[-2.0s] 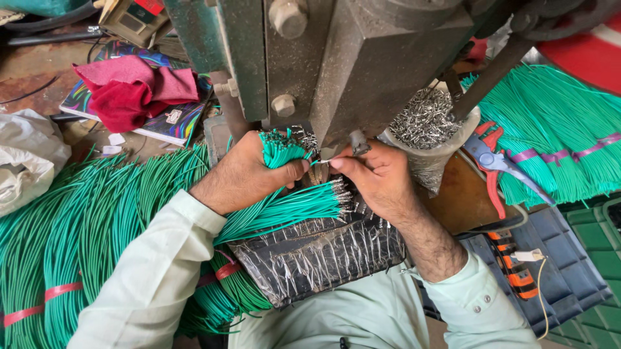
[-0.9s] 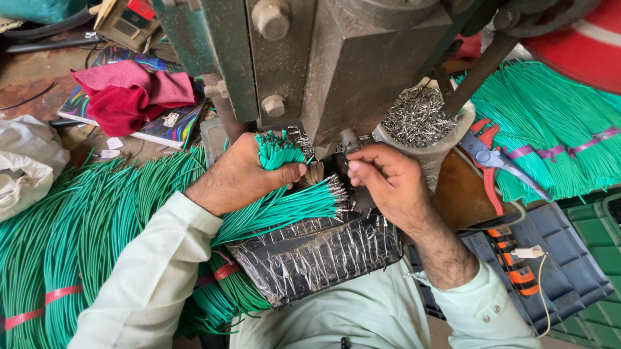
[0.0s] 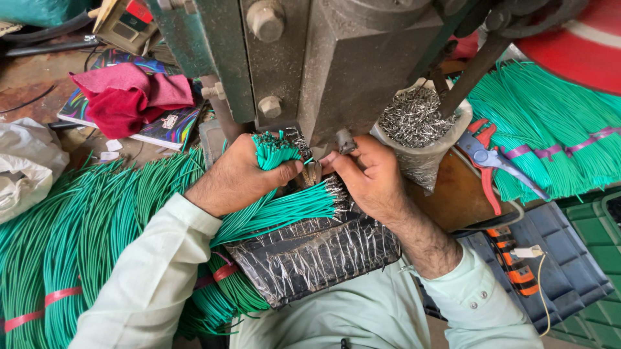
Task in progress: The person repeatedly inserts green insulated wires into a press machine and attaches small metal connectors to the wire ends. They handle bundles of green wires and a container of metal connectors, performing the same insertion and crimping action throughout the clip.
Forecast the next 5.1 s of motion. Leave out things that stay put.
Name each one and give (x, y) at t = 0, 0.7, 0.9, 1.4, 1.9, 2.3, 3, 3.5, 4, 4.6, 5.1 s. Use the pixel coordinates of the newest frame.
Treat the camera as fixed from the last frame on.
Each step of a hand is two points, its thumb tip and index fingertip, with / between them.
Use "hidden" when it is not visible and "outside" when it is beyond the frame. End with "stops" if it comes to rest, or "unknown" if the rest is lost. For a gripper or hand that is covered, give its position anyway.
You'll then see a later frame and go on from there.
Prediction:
right hand: (331, 156)/(328, 154) (349, 163)/(351, 147) (355, 210)/(356, 201) (334, 160)/(331, 157) (327, 164)/(329, 164) (373, 210)/(364, 203) (369, 196)/(364, 189) (353, 161)/(349, 158) (327, 165)/(329, 164) (354, 203)/(354, 195) (343, 166)/(334, 163)

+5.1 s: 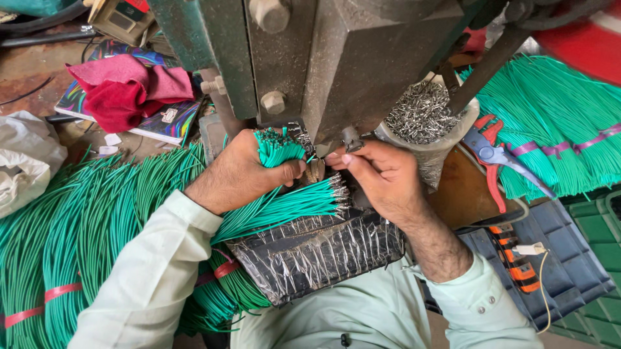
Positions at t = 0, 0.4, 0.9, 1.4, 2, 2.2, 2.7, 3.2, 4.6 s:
left hand: (301, 170)/(298, 168) (298, 168)/(301, 163) (303, 169)/(300, 163) (302, 169)/(301, 161) (298, 168)/(296, 167) (303, 169)/(298, 165) (305, 173)/(305, 164) (297, 169)/(299, 166) (305, 184)/(304, 171)
right hand: (346, 161)/(337, 157) (332, 162)/(330, 159) (366, 193)/(356, 187) (363, 177)/(360, 170) (333, 163)/(331, 159) (341, 171)/(333, 161) (371, 202)/(364, 194) (334, 159)/(331, 157) (439, 97)/(435, 96)

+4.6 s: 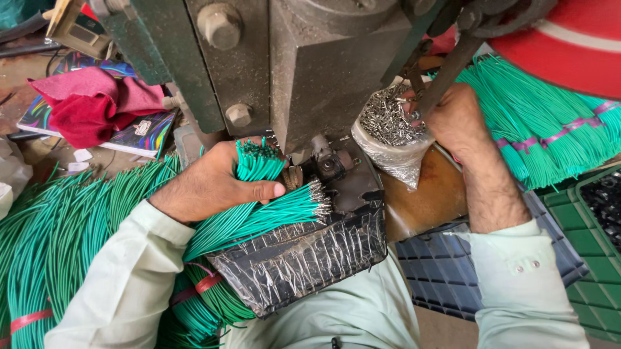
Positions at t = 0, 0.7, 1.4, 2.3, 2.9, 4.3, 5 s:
handful of small metal connectors: (408, 107) (345, 208) (345, 216) stops
left hand: (280, 193)/(279, 180) (281, 187)/(281, 181) (274, 180)/(277, 179) (280, 186)/(280, 183) (286, 192)/(290, 181) (277, 183)/(282, 176) (279, 183)/(279, 179)
right hand: (410, 102)/(406, 102) (363, 205)/(351, 197) (314, 168)/(314, 165) (351, 199)/(348, 193) (349, 174)/(349, 166) (340, 195)/(337, 190) (344, 193)/(344, 183)

